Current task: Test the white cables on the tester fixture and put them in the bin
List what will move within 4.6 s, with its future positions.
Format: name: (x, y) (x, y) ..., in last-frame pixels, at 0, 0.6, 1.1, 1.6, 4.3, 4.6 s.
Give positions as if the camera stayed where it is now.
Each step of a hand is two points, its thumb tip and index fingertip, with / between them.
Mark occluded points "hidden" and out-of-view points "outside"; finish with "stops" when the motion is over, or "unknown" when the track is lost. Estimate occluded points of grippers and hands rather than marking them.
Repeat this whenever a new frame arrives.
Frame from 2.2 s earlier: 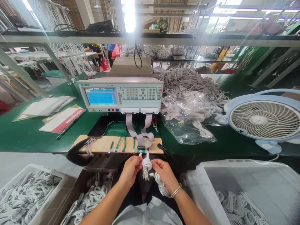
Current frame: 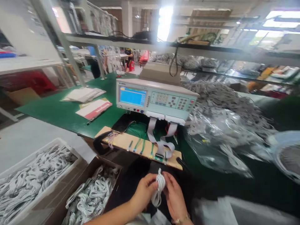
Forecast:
coiled white cable: (159, 187) (166, 188) (166, 187) (164, 185) hidden hidden
left hand: (159, 184)/(162, 180) (160, 169)/(164, 178) (162, 170)/(164, 170) (160, 167)/(158, 170) unknown
right hand: (164, 177)/(162, 173) (167, 174)/(164, 174) (168, 173)/(164, 172) (166, 171)/(164, 173) unknown

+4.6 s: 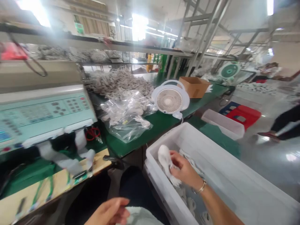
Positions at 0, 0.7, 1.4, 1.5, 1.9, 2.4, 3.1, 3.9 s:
coiled white cable: (164, 157) outside (86, 215) (87, 217) (87, 203) (87, 197) (80, 195) (83, 188)
coiled white cable: (175, 178) (105, 210) (105, 191) (104, 201) (101, 193) (98, 184) (103, 193) (94, 186)
left hand: (122, 193)/(128, 200) (79, 204)/(81, 200) (91, 202)/(92, 195) (89, 199)/(91, 195) (88, 182)/(89, 183) (78, 182)/(82, 185) (76, 179)/(81, 182) (70, 173)/(82, 176)
right hand: (170, 168)/(168, 163) (93, 189)/(96, 191) (94, 193)/(95, 194) (94, 196)/(95, 194) (92, 181)/(94, 174) (88, 176)/(89, 176) (92, 174)/(93, 174) (82, 175)/(85, 177)

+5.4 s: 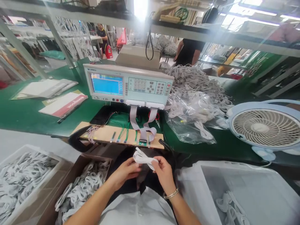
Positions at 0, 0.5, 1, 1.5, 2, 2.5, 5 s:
coiled white cable: (144, 159) (153, 169) (149, 183) (151, 165) (150, 163) (148, 161) hidden
right hand: (152, 162)/(152, 161) (148, 173)/(150, 167) (148, 170)/(147, 166) (151, 152)/(149, 155) (151, 151)/(149, 151) (152, 151)/(149, 150) (239, 213)/(240, 216)

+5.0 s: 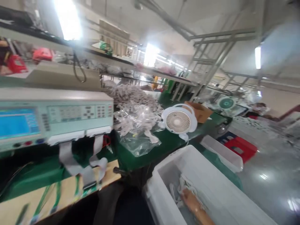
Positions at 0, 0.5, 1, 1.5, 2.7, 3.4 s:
coiled white cable: hidden hidden (181, 188) (110, 210) (97, 210) (94, 211)
coiled white cable: hidden hidden (187, 201) outside outside outside

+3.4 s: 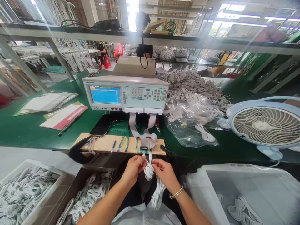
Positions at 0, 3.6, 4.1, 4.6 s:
coiled white cable: (157, 194) (147, 174) (151, 177) (154, 179)
left hand: (145, 156)/(144, 161) (152, 174)/(151, 168) unknown
right hand: (152, 165)/(150, 162) (153, 167)/(153, 164) (154, 189)/(151, 179) (159, 172)/(158, 168)

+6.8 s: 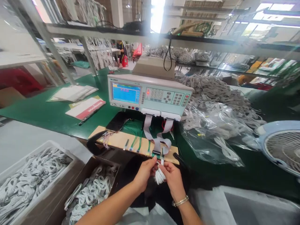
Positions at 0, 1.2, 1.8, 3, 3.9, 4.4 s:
coiled white cable: (159, 175) (161, 177) (161, 176) (160, 177) (160, 174) (159, 195)
left hand: (155, 158)/(160, 165) (154, 160)/(157, 164) (156, 159)/(160, 164) (158, 162)/(156, 168) (154, 156)/(159, 163) (158, 171)/(160, 173)
right hand: (159, 165)/(159, 166) (164, 165)/(159, 170) (164, 165)/(160, 167) (163, 165)/(160, 171) (163, 164)/(160, 167) (164, 174)/(159, 180)

